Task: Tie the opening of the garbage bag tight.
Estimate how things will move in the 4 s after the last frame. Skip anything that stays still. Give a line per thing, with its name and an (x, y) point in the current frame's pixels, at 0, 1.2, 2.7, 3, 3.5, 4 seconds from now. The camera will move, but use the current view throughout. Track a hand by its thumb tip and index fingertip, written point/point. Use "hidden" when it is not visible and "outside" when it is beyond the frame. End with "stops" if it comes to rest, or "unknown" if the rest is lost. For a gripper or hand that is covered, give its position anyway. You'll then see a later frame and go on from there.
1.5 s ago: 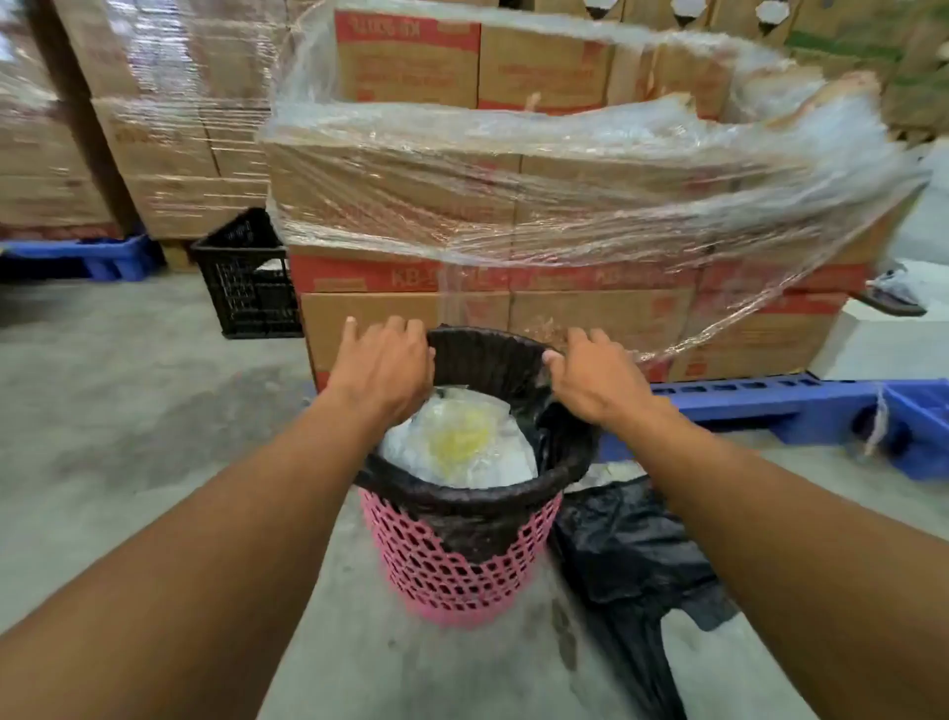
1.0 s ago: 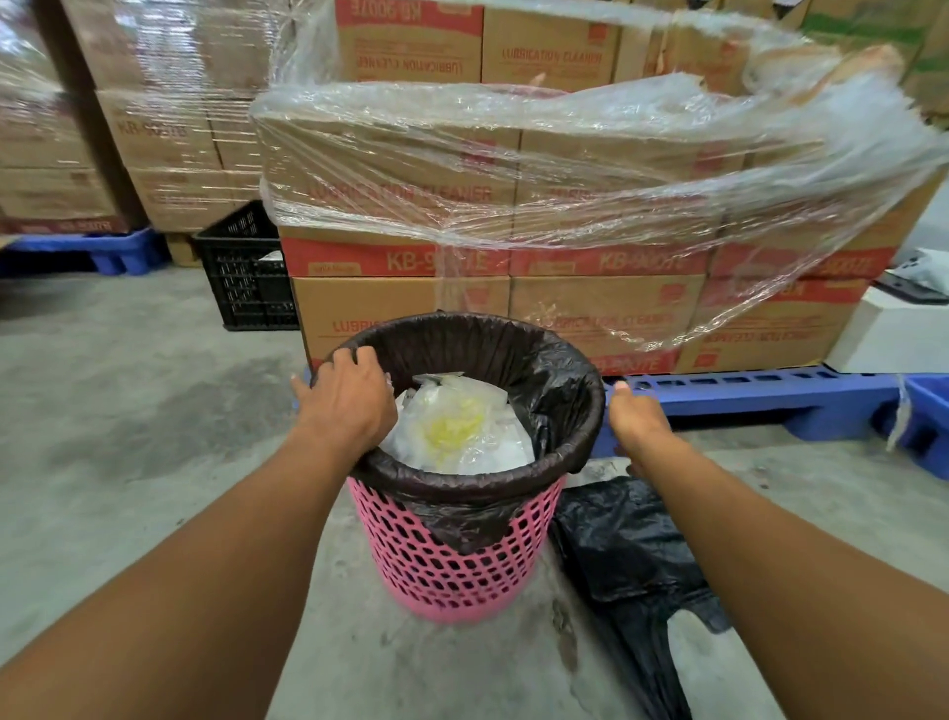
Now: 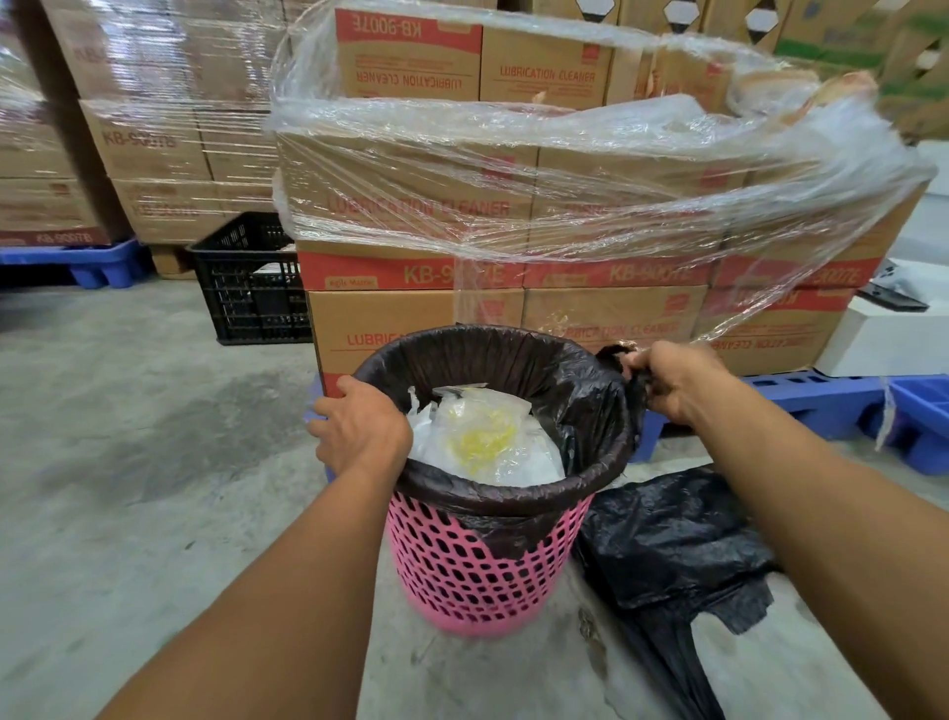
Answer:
filled black garbage bag: (494, 430) (474, 430) (522, 413) (516, 415) (488, 416) (506, 418)
left hand: (384, 414)/(344, 394) (314, 323)/(334, 339) (508, 296)/(512, 288) (529, 325)/(522, 284) (475, 299)/(481, 305) (482, 296)/(489, 317)
right hand: (628, 374)/(622, 368) (440, 280)/(442, 286) (555, 250)/(564, 251) (524, 243)/(535, 227) (513, 279)/(487, 264) (503, 289)/(499, 284)

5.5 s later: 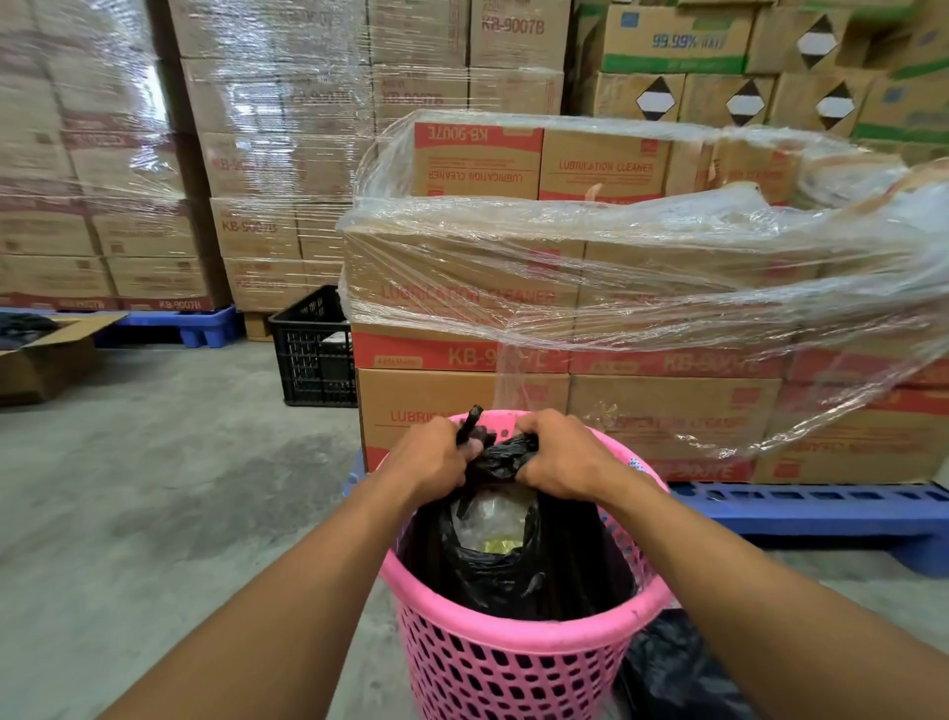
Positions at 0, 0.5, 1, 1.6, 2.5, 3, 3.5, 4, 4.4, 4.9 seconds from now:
filled black garbage bag: (512, 546) (510, 539) (509, 543) (511, 543) (521, 559) (519, 567) (525, 560) stops
left hand: (480, 437)/(472, 459) (461, 425)/(466, 438) (456, 439)/(462, 447) (449, 422)/(445, 445) (504, 441)/(476, 475) (493, 491)/(472, 518) (486, 451)/(489, 446) (527, 482)/(526, 484) (522, 476)/(521, 478) (522, 515)/(512, 495)
right hand: (524, 472)/(520, 463) (497, 463)/(502, 419) (481, 426)/(474, 414) (493, 425)/(493, 438) (540, 457)/(549, 466) (555, 504)/(554, 512) (582, 439)/(570, 440) (508, 426)/(522, 433) (553, 483)/(551, 474) (600, 508)/(597, 500)

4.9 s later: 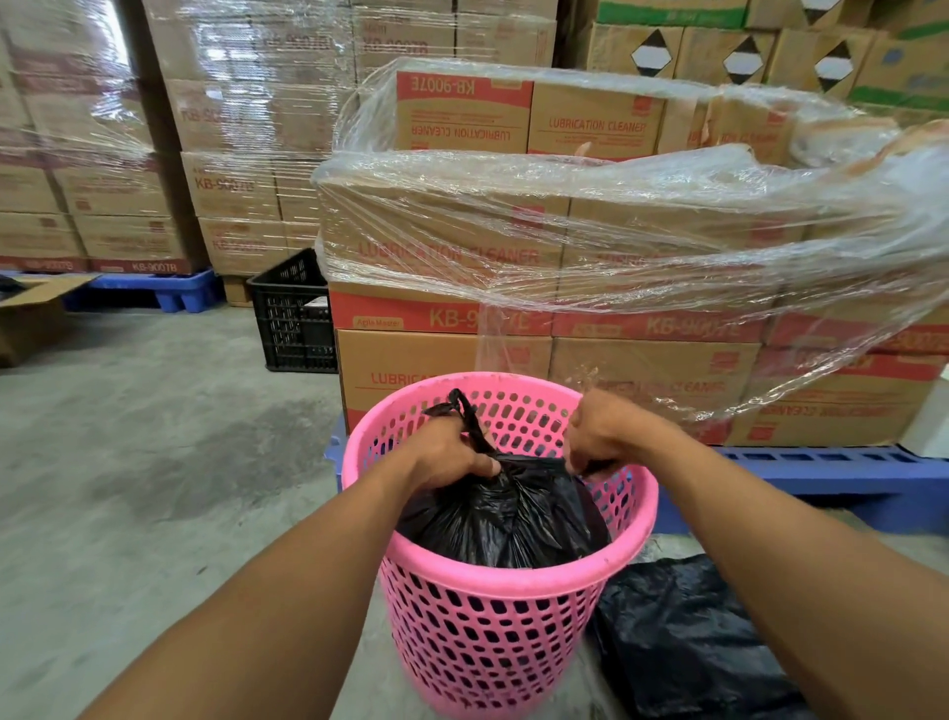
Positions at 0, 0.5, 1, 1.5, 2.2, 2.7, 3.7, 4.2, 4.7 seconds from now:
left hand: (499, 472)/(490, 453) (488, 470)/(477, 446) (469, 426)/(480, 437) (490, 422)/(479, 403) (477, 487)/(475, 455) (473, 458)/(476, 464) (474, 492)/(473, 477) (458, 481)/(471, 478) (461, 481)/(471, 470)
right hand: (576, 465)/(574, 457) (503, 463)/(498, 455) (507, 441)/(522, 444) (500, 462)/(498, 455) (496, 448)/(511, 452) (492, 471)/(482, 460) (496, 486)/(489, 479) (494, 482)/(492, 470) (480, 476)/(484, 463)

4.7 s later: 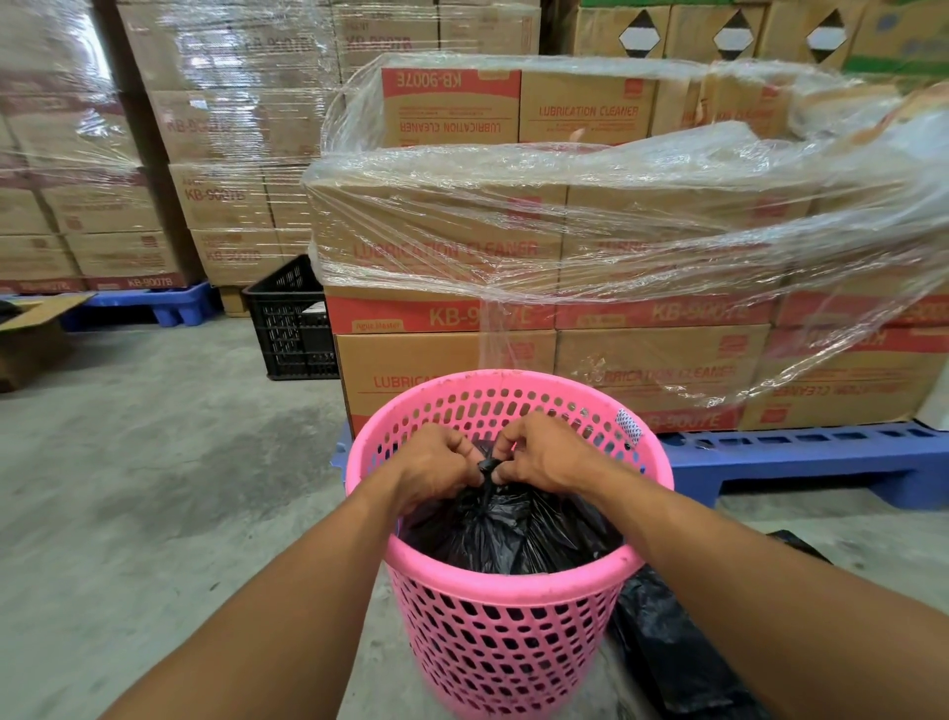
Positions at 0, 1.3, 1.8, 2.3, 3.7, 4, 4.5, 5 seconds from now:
filled black garbage bag: (509, 528) (510, 527) (512, 526) (511, 523) (521, 523) stops
left hand: (472, 484)/(481, 472) (482, 469)/(489, 471) (480, 471)/(483, 472) (465, 477)/(469, 476) (508, 477)/(502, 476) (514, 468)/(501, 464) (506, 469)/(496, 470) (505, 472)/(494, 475)
right hand: (491, 478)/(494, 464) (507, 465)/(505, 468) (505, 462)/(498, 466) (512, 470)/(517, 474) (513, 412)/(509, 423) (507, 406)/(501, 415) (509, 383)/(499, 393) (517, 350)/(496, 334)

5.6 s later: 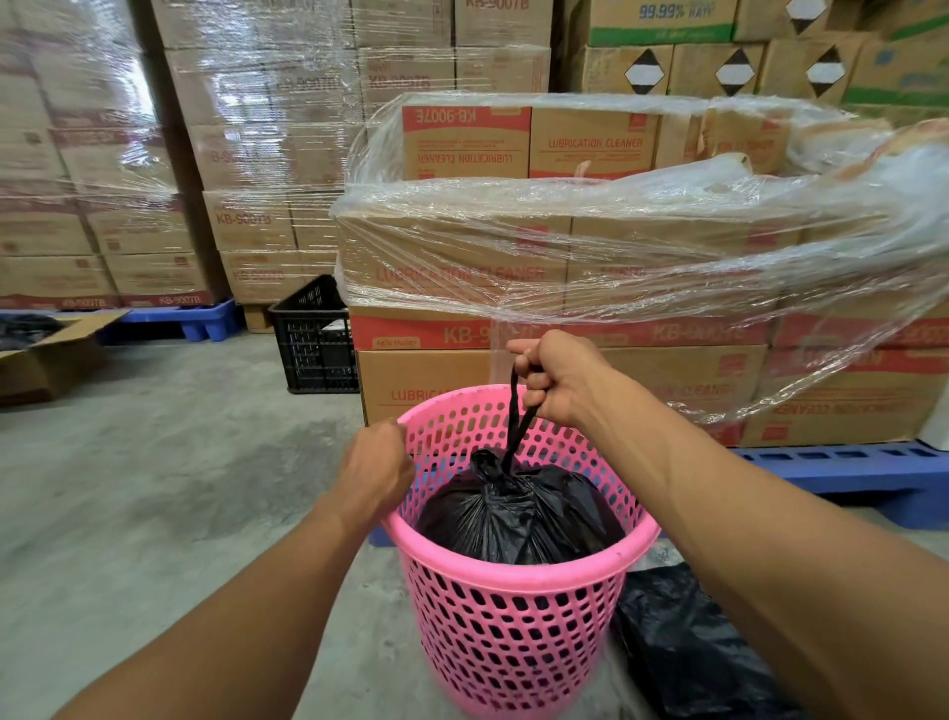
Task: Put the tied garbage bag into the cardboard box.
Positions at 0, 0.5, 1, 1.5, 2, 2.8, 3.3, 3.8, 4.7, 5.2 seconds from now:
filled black garbage bag: (517, 517) (517, 482) (482, 176) hidden hidden outside outside outside outside outside
left hand: (390, 452)/(405, 446) (394, 451)/(406, 432) (321, 174)/(337, 199) outside unknown
right hand: (536, 371)/(505, 353) (538, 257)/(512, 233) outside outside unknown

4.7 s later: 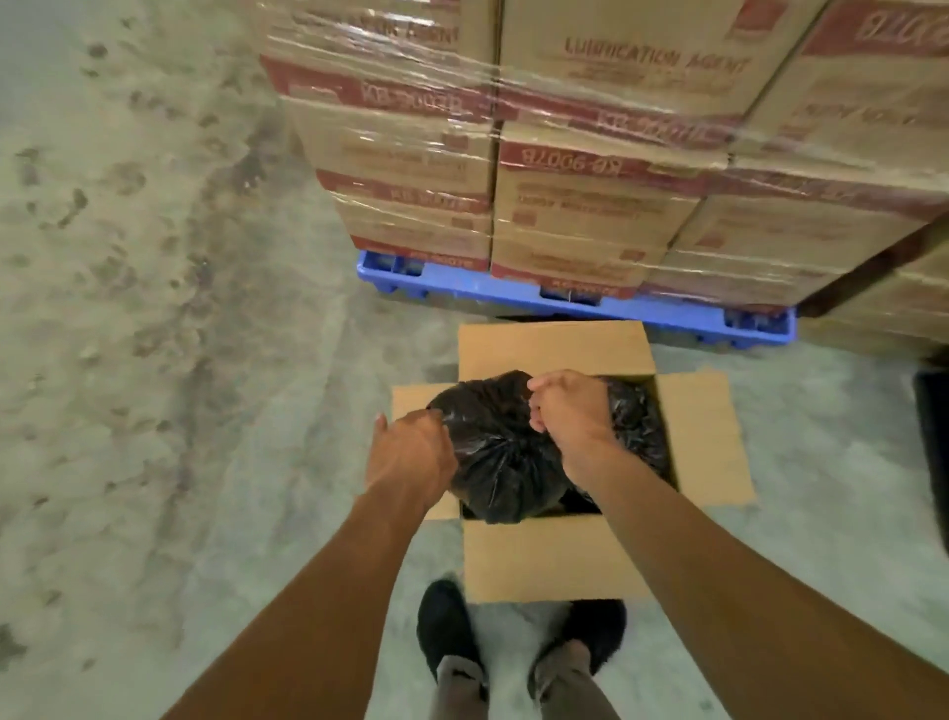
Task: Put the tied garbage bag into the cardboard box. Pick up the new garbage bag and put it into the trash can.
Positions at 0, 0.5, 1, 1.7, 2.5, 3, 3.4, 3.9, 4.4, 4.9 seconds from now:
filled black garbage bag: (501, 448) (502, 444) (501, 446) (534, 483) (534, 483) hidden hidden hidden hidden hidden
left hand: (437, 427)/(438, 430) (465, 450)/(464, 427) (464, 470)/(462, 450) (549, 377)/(543, 329) unknown
right hand: (540, 392)/(522, 388) (506, 463)/(516, 441) (514, 470)/(522, 450) (683, 419)/(692, 370) unknown

